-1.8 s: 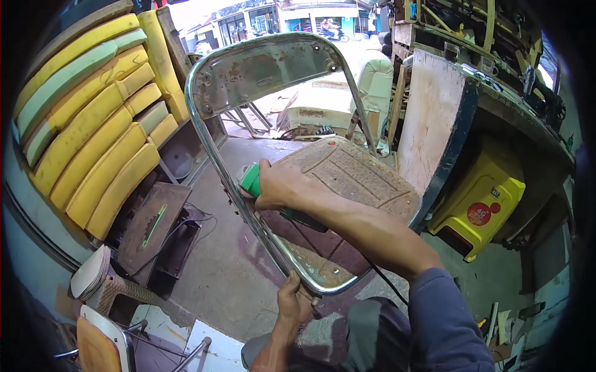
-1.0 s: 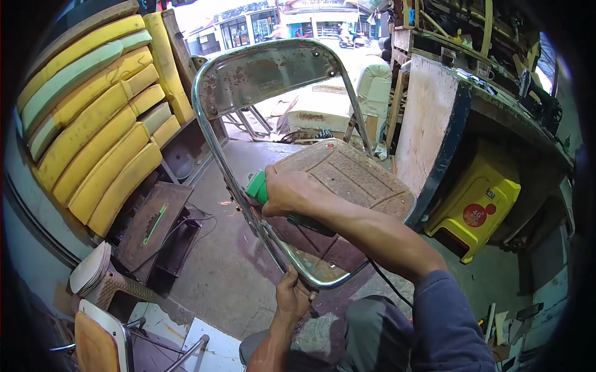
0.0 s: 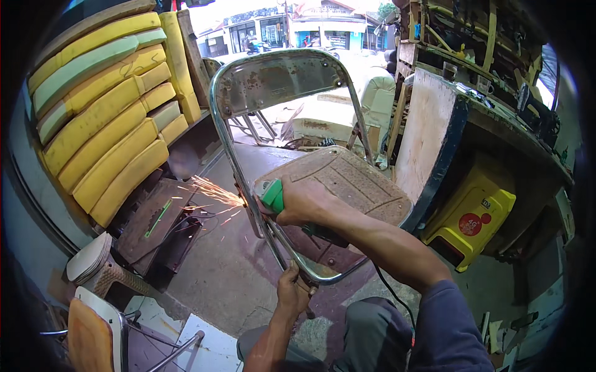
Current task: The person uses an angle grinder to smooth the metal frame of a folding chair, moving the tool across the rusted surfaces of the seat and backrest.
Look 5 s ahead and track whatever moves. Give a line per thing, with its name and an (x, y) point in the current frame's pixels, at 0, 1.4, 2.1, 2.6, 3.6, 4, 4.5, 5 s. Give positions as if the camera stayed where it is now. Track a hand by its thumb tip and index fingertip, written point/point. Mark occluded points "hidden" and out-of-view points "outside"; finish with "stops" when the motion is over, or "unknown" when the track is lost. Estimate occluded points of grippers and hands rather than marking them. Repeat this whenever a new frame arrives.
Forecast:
green angle grinder: (283, 201) (294, 214) (292, 216) (286, 207) (294, 203) (300, 207) (287, 200) (277, 187)
left hand: (292, 262)/(302, 261) (285, 259)/(310, 259) (288, 260)/(313, 257) (290, 260)/(314, 260) (293, 257)/(312, 258) (295, 257)/(311, 257) (293, 263)/(308, 262) (287, 268)/(303, 267)
right hand: (284, 216)/(292, 187) (299, 235)/(307, 200) (300, 235)/(305, 202) (289, 226)/(296, 190) (292, 221)/(305, 188) (300, 229)/(310, 196) (286, 218)/(294, 186) (276, 201)/(287, 173)

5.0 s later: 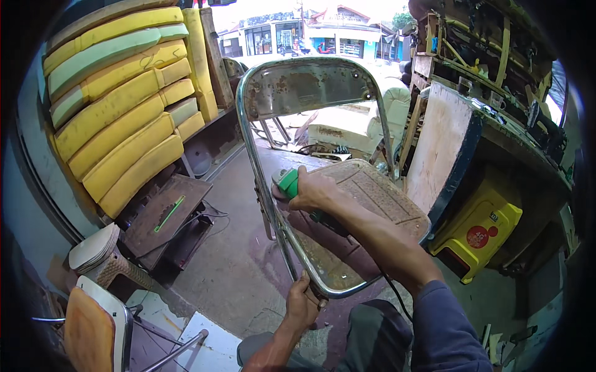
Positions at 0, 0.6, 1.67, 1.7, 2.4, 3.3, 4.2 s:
green angle grinder: (297, 190) (291, 190) (293, 198) (294, 200) (290, 194) (304, 180) (296, 180)
rusty metal folding chair: (335, 193) (335, 196) (339, 197) (340, 198) (331, 209) stops
left hand: (302, 270)/(318, 270) (298, 275)/(312, 273) (296, 274)/(310, 271) (296, 273)/(310, 272) (290, 288)/(305, 286) stops
right hand: (295, 204)/(306, 177) (291, 204)/(300, 179) (294, 216)/(304, 188) (295, 217)/(304, 189) (283, 208)/(300, 179) (291, 187)/(315, 167) (286, 192)/(303, 165)

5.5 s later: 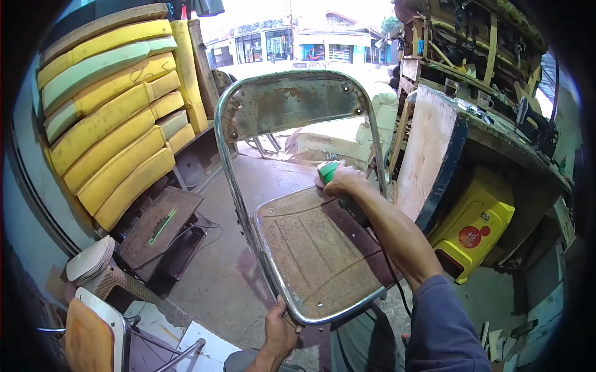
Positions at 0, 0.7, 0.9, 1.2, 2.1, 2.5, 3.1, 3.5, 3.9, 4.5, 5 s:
green angle grinder: (335, 179) (315, 182) (287, 193) (292, 189) (329, 179) (274, 196) (338, 176) (352, 175) (320, 181) (272, 203) (315, 183)
right hand: (323, 187)/(347, 165) (308, 193)/(324, 165) (277, 205)/(296, 179) (287, 199)/(302, 174) (322, 189)/(341, 160) (268, 209)/(289, 178) (325, 183)/(348, 160) (337, 179)/(362, 160) (309, 195)/(329, 165) (266, 215)/(283, 183) (307, 195)/(327, 166)

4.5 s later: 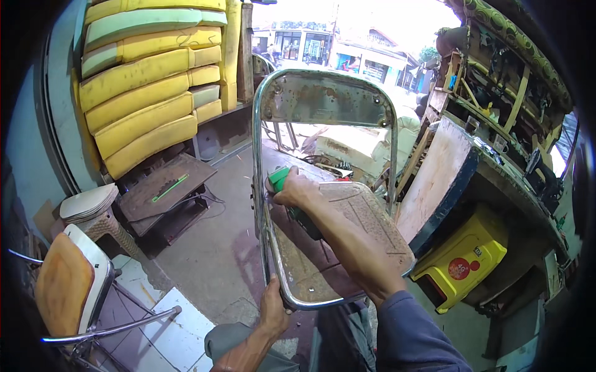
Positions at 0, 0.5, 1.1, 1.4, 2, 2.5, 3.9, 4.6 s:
green angle grinder: (286, 188) (329, 180) (367, 181) (371, 181) (349, 178) (291, 181) (404, 286) (347, 317)
rusty metal folding chair: (324, 214) (318, 215) (321, 213) (323, 213) (319, 214) (329, 210) (292, 210) (286, 216)
left hand: (272, 274)/(291, 275) (274, 275)/(291, 272) (273, 272)/(291, 273) (275, 273)/(292, 276) (276, 272)/(293, 279) (270, 272)/(288, 272) (210, 218)/(217, 227) (193, 215)/(204, 221)
right hand: (277, 197)/(300, 172) (320, 189)/(344, 167) (353, 185)/(380, 172) (358, 185)/(384, 166) (337, 184)/(360, 164) (281, 192)/(303, 170) (393, 295)/(415, 277) (347, 335)/(361, 298)

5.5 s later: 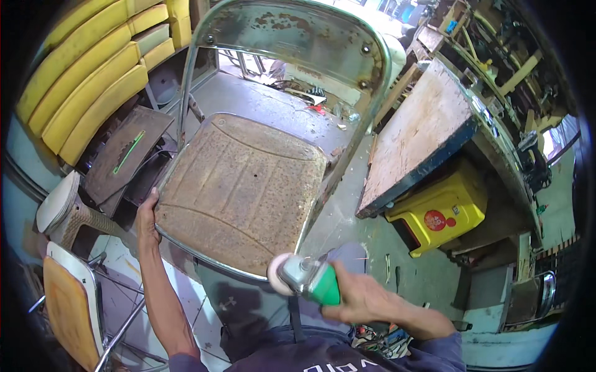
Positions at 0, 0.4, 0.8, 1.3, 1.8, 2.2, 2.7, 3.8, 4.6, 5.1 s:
green angle grinder: (326, 286) (326, 284) (324, 279) (321, 262) (313, 272) (311, 281) (309, 267) (319, 258) (330, 242) (322, 273)
rusty metal folding chair: (250, 167) (248, 169) (241, 166) (230, 163) (226, 162) (222, 159) (219, 159) (216, 156) (238, 162) (246, 161)
left hand: (154, 188)/(166, 191) (151, 188)/(159, 194) (148, 186)/(157, 191) (143, 184)/(152, 189) (145, 183)/(153, 190) (142, 180)/(150, 188) (139, 179)/(149, 183) (137, 181)/(147, 184) (149, 182)/(158, 185) (150, 185)/(160, 190)
right hand: (327, 303)/(336, 260) (322, 299)/(333, 262) (318, 291)/(330, 256) (313, 274)/(322, 250) (307, 281)/(310, 257) (305, 284)/(309, 261) (305, 274)/(303, 256) (316, 260)/(312, 244) (322, 254)/(329, 230) (322, 292)/(331, 256)

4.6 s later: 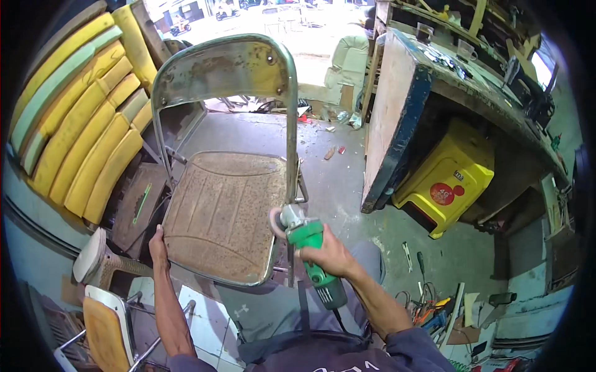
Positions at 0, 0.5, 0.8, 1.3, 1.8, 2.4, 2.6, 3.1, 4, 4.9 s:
green angle grinder: (309, 244) (301, 274) (307, 258) (301, 295) (303, 269) (302, 299) (300, 281) (299, 286) (303, 263) (300, 274)
rusty metal folding chair: (229, 191) (235, 189) (231, 190) (224, 191) (225, 190) (218, 193) (213, 192) (214, 190) (215, 188) (219, 186)
right hand: (299, 256)/(310, 233) (299, 292)/(311, 257) (299, 280)/(316, 253) (295, 307)/(306, 274) (296, 293)/(311, 258) (293, 302)/(303, 277) (291, 291)/(301, 269) (292, 288)/(297, 268) (296, 263)/(294, 251) (294, 282)/(293, 269)

